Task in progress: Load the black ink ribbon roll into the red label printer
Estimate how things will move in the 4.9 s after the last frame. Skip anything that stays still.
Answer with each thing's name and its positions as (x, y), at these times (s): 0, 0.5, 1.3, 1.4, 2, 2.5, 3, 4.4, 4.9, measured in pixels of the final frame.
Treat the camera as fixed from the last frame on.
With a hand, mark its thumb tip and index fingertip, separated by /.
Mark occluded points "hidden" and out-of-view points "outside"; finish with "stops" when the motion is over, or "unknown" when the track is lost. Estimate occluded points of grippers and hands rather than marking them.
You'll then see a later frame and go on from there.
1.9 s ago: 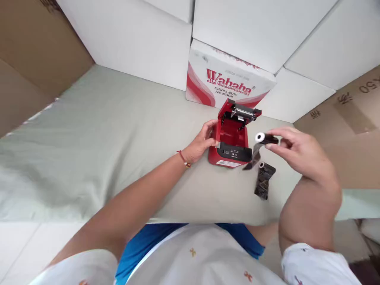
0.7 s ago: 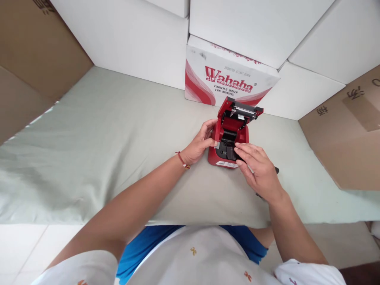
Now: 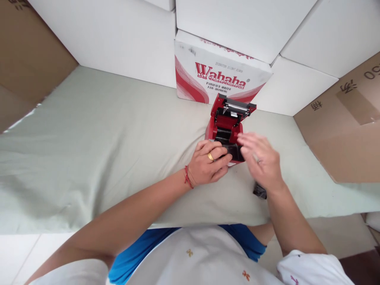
black ink ribbon roll, thick white core: (223, 135) (223, 135) (223, 135) (223, 135) (223, 135) (223, 135) (226, 136) (225, 134) (256, 159)
left hand: (224, 164)/(235, 161) (224, 164)/(233, 162) (222, 161)/(233, 156) (218, 155)/(222, 142) (211, 143)/(205, 117) (211, 146)/(207, 116) (211, 145)/(211, 123) stops
right hand: (241, 148)/(231, 141) (243, 118)/(233, 118) (234, 145)/(227, 139) (236, 146)/(227, 139) (236, 163)/(228, 155) (237, 161)/(230, 158) (230, 137)/(224, 132) (228, 138)/(223, 133) (254, 162)/(252, 155)

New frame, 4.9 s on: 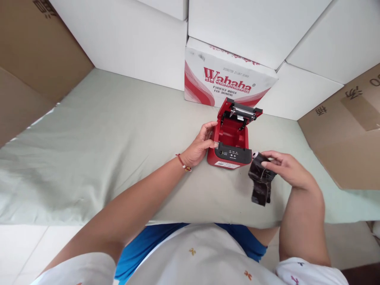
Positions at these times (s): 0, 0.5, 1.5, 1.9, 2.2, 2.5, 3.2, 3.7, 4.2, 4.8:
black ink ribbon roll, thick white core: (261, 161) (244, 173) stops
black ink ribbon roll, thin white core: (268, 190) (270, 168) (237, 133) (232, 133) (232, 140) (228, 138) hidden hidden hidden (230, 140)
left hand: (217, 145)/(217, 124) (216, 146)/(217, 125) (217, 145)/(218, 124) (219, 143)/(217, 126) (228, 158)/(233, 152) (229, 162)/(235, 157) (229, 166)/(238, 163) (215, 143)/(219, 138) (218, 143)/(209, 116) (217, 143)/(217, 124)
right hand: (259, 164)/(256, 158) (270, 170)/(268, 166) (236, 138)/(234, 129) (233, 134)/(229, 126) (230, 132)/(226, 128) (250, 107)/(246, 101) (242, 146)/(232, 142) (240, 154)/(231, 148) (244, 167)/(235, 161) (238, 135)/(233, 138)

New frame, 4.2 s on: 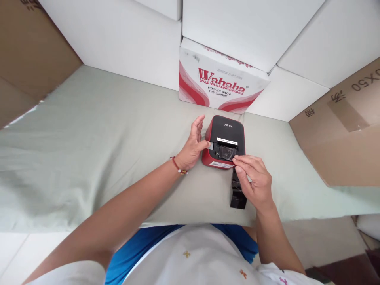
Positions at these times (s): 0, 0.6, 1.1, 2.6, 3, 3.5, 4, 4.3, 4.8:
black ink ribbon roll, thick white core: (238, 179) (238, 179) (238, 179) (240, 170) (271, 155) (225, 130) (224, 133) (224, 139) (225, 138)
black ink ribbon roll, thin white core: hidden (224, 141) (224, 139) (254, 169) stops
left hand: (213, 143)/(204, 116) (211, 143)/(211, 125) (212, 143)/(212, 126) (211, 143)/(210, 126) (211, 142)/(211, 126) (211, 144)/(211, 126) (211, 143)/(212, 126) (211, 143)/(212, 126) (218, 157)/(227, 141)
right hand: (237, 167)/(229, 161) (232, 135)/(227, 139) (234, 136)/(225, 137) (241, 168)/(237, 164) (273, 158)/(269, 151) (228, 135)/(223, 129) (232, 137)/(229, 135) (227, 132)/(224, 133) (252, 111)/(244, 105)

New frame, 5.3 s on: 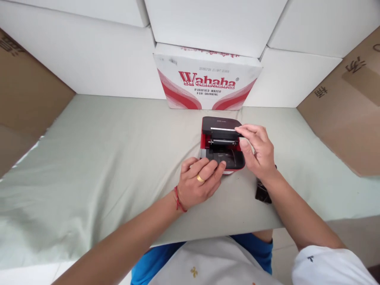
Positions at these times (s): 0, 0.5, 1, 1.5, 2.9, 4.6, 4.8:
black ink ribbon roll, thin white core: (263, 188) (263, 188) (263, 188) (263, 188) (263, 188) (258, 155) (228, 139)
left hand: (215, 171)/(230, 165) (210, 170)/(226, 166) (210, 172)/(220, 170) (197, 154)/(193, 131) (204, 154)/(201, 131) (199, 154)/(198, 134) (206, 173)/(204, 148)
right hand: (241, 141)/(233, 129) (237, 157)/(228, 147) (237, 156)/(229, 147) (222, 180)/(215, 168) unknown

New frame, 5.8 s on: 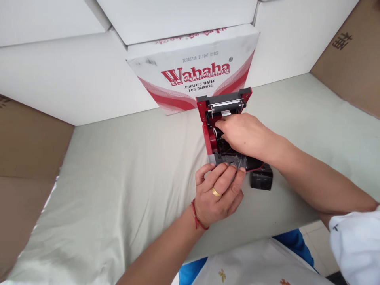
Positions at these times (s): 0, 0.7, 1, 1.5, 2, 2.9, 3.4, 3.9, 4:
black ink ribbon roll, thin white core: (222, 135) (225, 139) (225, 139) (225, 139) (225, 139) (225, 139) (225, 143) (309, 121) (304, 139)
left hand: (233, 182)/(249, 171) (236, 180)/(250, 166) (237, 179)/(248, 169) (234, 177)/(248, 170) (213, 171)/(216, 157) (213, 158)/(203, 132) (206, 151)/(204, 135) (206, 149)/(202, 141) (206, 148)/(203, 140)
right hand: (227, 130)/(220, 134) (230, 97)/(221, 96) (245, 135)/(230, 128) (243, 153)/(232, 148) (240, 177)/(230, 169) (253, 158)/(248, 164) (230, 139)/(229, 140) (297, 136)/(287, 120) (283, 142)/(278, 129)

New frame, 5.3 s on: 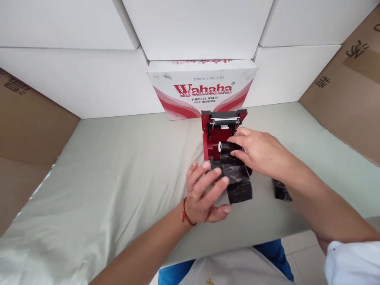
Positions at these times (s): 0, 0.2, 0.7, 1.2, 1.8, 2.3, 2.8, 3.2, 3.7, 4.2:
black ink ribbon roll, thick white core: (230, 148) (225, 146) (219, 145) (221, 147) (221, 147) (221, 147) (221, 147) (221, 147) (218, 150) (239, 143)
left hand: (228, 205)/(220, 182) (230, 198)/(234, 187) (226, 181)/(235, 180) (225, 180)/(234, 177) (223, 181)/(233, 178) (208, 175)/(206, 159) (207, 165)/(197, 137) (209, 165)/(201, 141) stops
right hand: (234, 149)/(227, 145) (230, 145)/(226, 142) (224, 141)/(219, 138) (228, 117)/(223, 112) (233, 159)/(226, 154) (233, 182)/(225, 171) (234, 180)/(227, 176) (228, 154)/(228, 162) (221, 143)/(218, 144) (237, 152)/(235, 146)

